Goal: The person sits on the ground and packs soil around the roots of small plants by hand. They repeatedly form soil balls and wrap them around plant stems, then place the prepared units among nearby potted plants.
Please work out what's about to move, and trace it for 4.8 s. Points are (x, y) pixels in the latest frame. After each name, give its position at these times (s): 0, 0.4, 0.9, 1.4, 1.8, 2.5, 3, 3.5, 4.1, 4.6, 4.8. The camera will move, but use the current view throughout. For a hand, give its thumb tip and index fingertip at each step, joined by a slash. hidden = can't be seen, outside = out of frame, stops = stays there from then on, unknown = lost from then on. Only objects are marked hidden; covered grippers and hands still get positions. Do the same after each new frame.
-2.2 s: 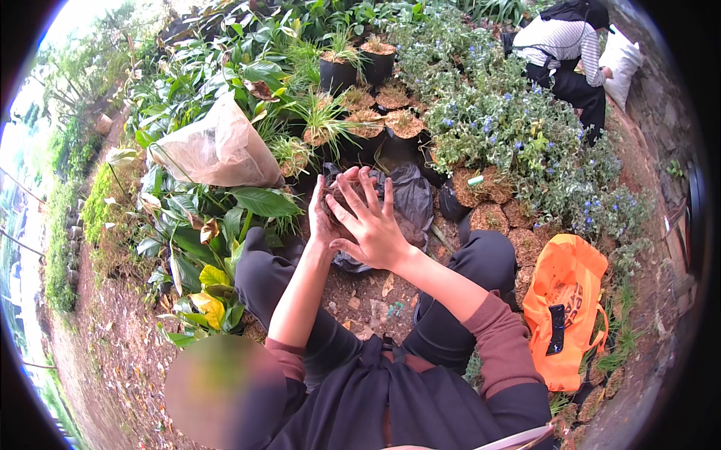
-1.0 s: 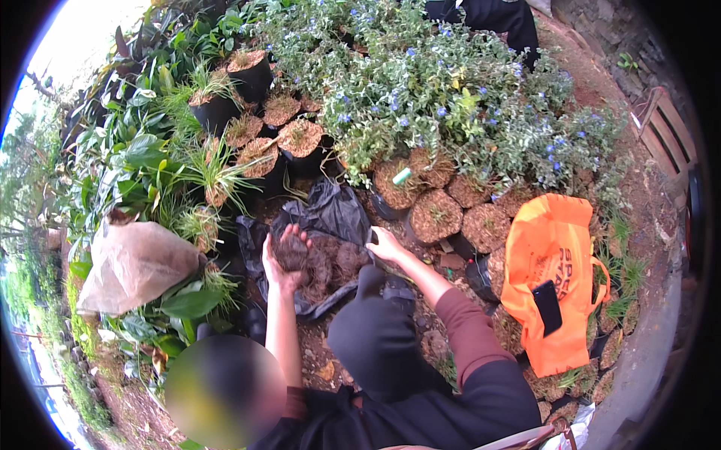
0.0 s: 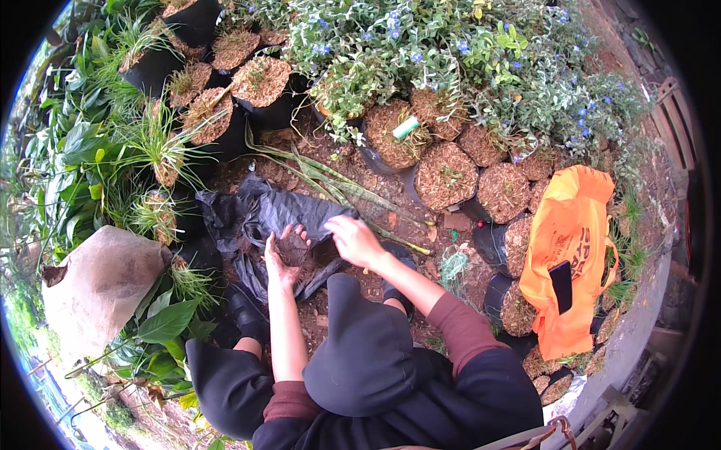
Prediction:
dark brown soil ball: (292, 247) (288, 249) (289, 249) (290, 248) (288, 247) (284, 240) (182, 264) (233, 385) (247, 368) (231, 363) (230, 365)
long snake plant cutting: (344, 184) (337, 183) (324, 174) (324, 163) (325, 162) (334, 169) outside hidden (145, 271) (126, 295) (122, 294)
left hand: (271, 232)/(291, 223) (268, 234)/(286, 226) (269, 234)/(287, 225) (268, 233)/(285, 224) (267, 233)/(284, 223) (256, 227)/(277, 215) (122, 266)/(154, 214) (181, 395)/(213, 347) (237, 371)/(225, 329) (206, 363)/(190, 321) (206, 367)/(189, 320)
right hand: (340, 237)/(331, 222) (372, 226)/(376, 202) (363, 197)/(365, 189) (375, 223)/(373, 221) (373, 224)/(375, 217) (384, 210)/(390, 202) (364, 97)/(396, 37) unknown

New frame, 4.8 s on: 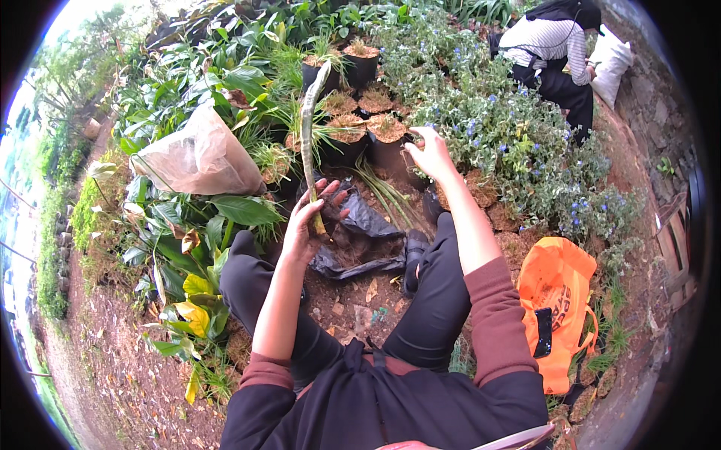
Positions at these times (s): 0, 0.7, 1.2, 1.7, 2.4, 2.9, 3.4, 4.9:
dark brown soil ball: (324, 219) (322, 213) (314, 209) (305, 210) (277, 206) (317, 215) (351, 236) (322, 207)
long snake plant cutting: (306, 137) (297, 130) (267, 130) (243, 136) (211, 159) (283, 125) (364, 137) (261, 122)
left hand: (321, 200)/(325, 180) (318, 192)/(320, 170) (305, 188)/(301, 167) (295, 189)/(287, 168) (264, 189)/(256, 172) (308, 194)/(312, 170) (341, 208)/(368, 206) (304, 187)/(319, 182)
right hand: (407, 145)/(412, 131) (363, 190)/(360, 185) (339, 219)/(351, 163) (322, 241)/(319, 235) (398, 199)/(396, 183) (360, 183)/(358, 168) (354, 179)/(353, 157) (343, 205)/(341, 187)

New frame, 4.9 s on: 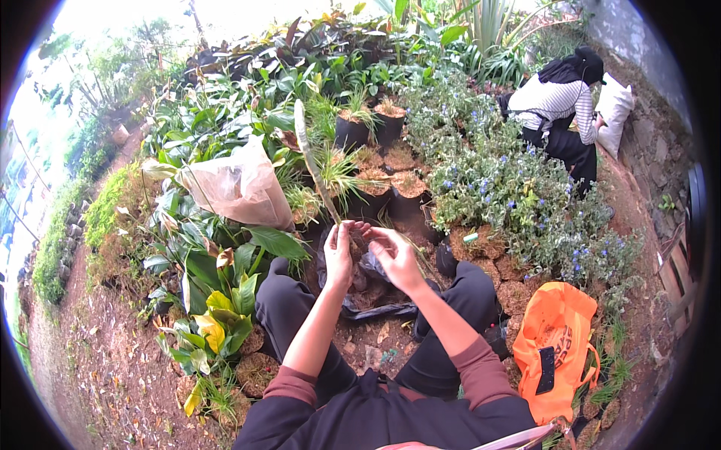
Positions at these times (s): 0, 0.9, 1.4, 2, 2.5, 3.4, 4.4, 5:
dark brown soil ball: (356, 244) (355, 248) (353, 250) (345, 251) (343, 254) (345, 257) (333, 275) (332, 273)
long snake plant cutting: (311, 164) (290, 159) (296, 166) (285, 184) (297, 187) (318, 182) (309, 222) (306, 220)
black plastic bag of soil: (370, 283) (370, 283) (370, 283) (370, 283) (370, 283) (370, 283) (371, 265) (374, 274)
left hand: (342, 225)/(354, 223) (334, 229)/(344, 221) (332, 231)/(348, 222) (317, 229)/(342, 220) (315, 225)/(337, 220) (330, 226)/(351, 225) (316, 252)/(333, 251) (316, 250)/(331, 250)
right hand: (375, 244)/(374, 228) (350, 257)/(354, 236) (352, 254)/(358, 236) (346, 260)/(351, 242) (360, 266)/(365, 247) (410, 239)/(407, 243) (413, 259)/(417, 258) (374, 282)/(383, 274)

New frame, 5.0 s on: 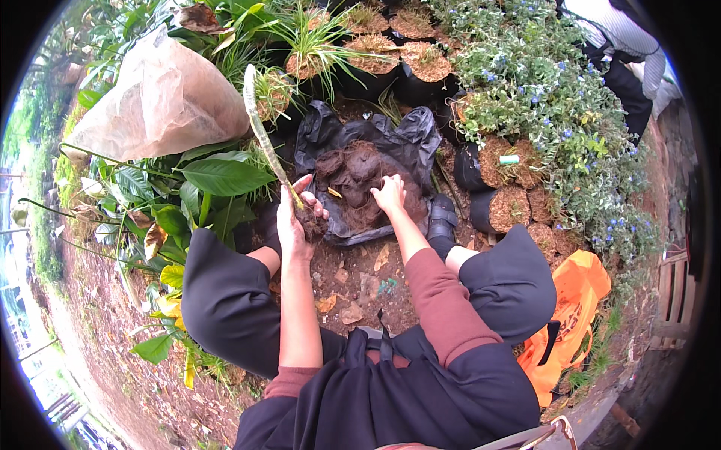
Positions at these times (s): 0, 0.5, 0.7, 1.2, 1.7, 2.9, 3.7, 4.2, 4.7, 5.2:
dark brown soil ball: (310, 217) (321, 213) (333, 209) (356, 234) (374, 242) (328, 184) (325, 193) (359, 187) stops
long snake plant cutting: (261, 135) (267, 138) (268, 133) (241, 130) (244, 105) (210, 59) (244, 93) (231, 67) (224, 72) (274, 43)
small fibrous soil clump: (383, 187) (404, 178) (412, 160) (388, 237) hidden hidden hidden hidden hidden hidden
left hand: (282, 186)/(308, 176) (287, 181)/(316, 170) (297, 176)/(326, 164) (316, 201)/(357, 174) (337, 207)/(380, 181) (287, 125)/(321, 106) (304, 136)/(316, 115) (287, 152)/(349, 119) (312, 151)/(368, 141) (316, 152)/(363, 156)
right hand: (373, 190)/(384, 178) (397, 169)/(407, 161) (409, 155)/(414, 147) (382, 234)/(398, 209) (385, 274)/(393, 238) (351, 252)/(354, 198) (335, 267)/(327, 224) (355, 214)/(378, 163) (360, 225)/(375, 174) (359, 226)/(360, 186)

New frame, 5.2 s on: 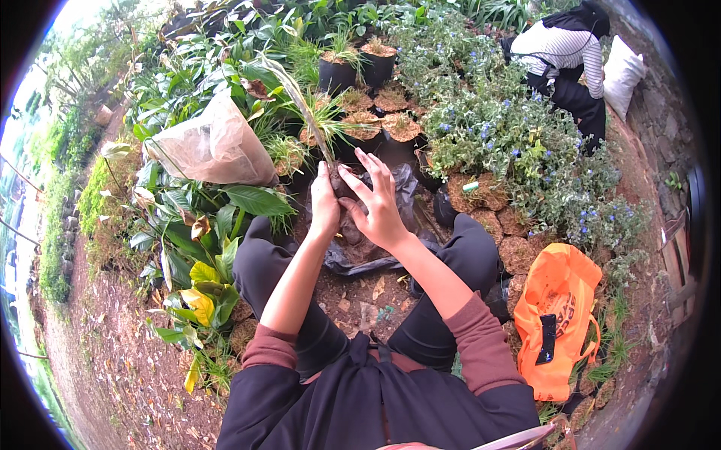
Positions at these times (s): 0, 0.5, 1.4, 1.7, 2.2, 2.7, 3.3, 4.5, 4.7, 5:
long snake plant cutting: (302, 105) (288, 107) (312, 114) (295, 86) (286, 97) (308, 88) (292, 93) (321, 95) (318, 105) (310, 109)
left hand: (320, 164)/(347, 168) (326, 161)/(339, 166) (331, 158)/(355, 157) (316, 159)/(349, 151) (328, 160)/(352, 156) (337, 160)/(359, 161) (327, 161)/(347, 158) stops
right hand: (344, 200)/(342, 170) (360, 195)/(366, 165) (348, 197)/(358, 164) (354, 188)/(364, 162) (348, 198)/(356, 170) (352, 200)/(360, 171) (352, 199)/(357, 173) (352, 197)/(355, 171) (351, 195)/(366, 165) (351, 189)/(358, 174)

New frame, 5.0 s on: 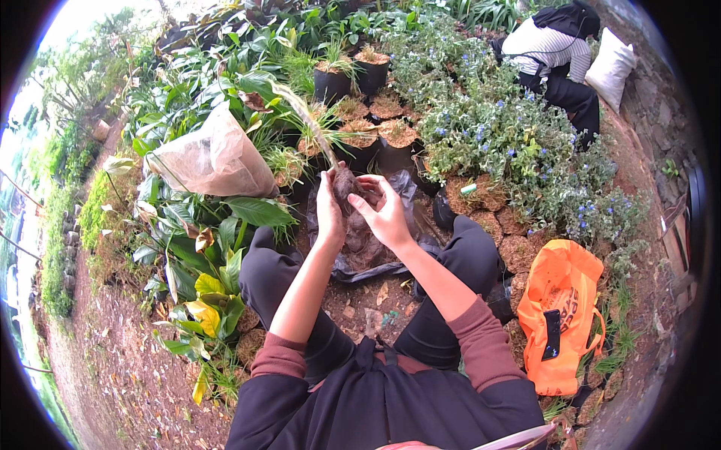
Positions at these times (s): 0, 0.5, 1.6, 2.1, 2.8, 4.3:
dark brown soil ball: (345, 187) (346, 188) (354, 196) (348, 199) (335, 224) (332, 225)
long snake plant cutting: (308, 119) (295, 126) (313, 122) (314, 116) (302, 167) (299, 168)
left hand: (322, 173)/(343, 165) (330, 173)/(350, 170) (344, 175)/(355, 171) (341, 177)/(349, 173) (328, 212)/(333, 209) (323, 207)/(327, 205)
right hand: (351, 197)/(357, 181) (353, 204)/(359, 185) (358, 202)/(364, 188) (380, 174)/(383, 167) (372, 251)/(383, 236) (393, 188)/(400, 182)

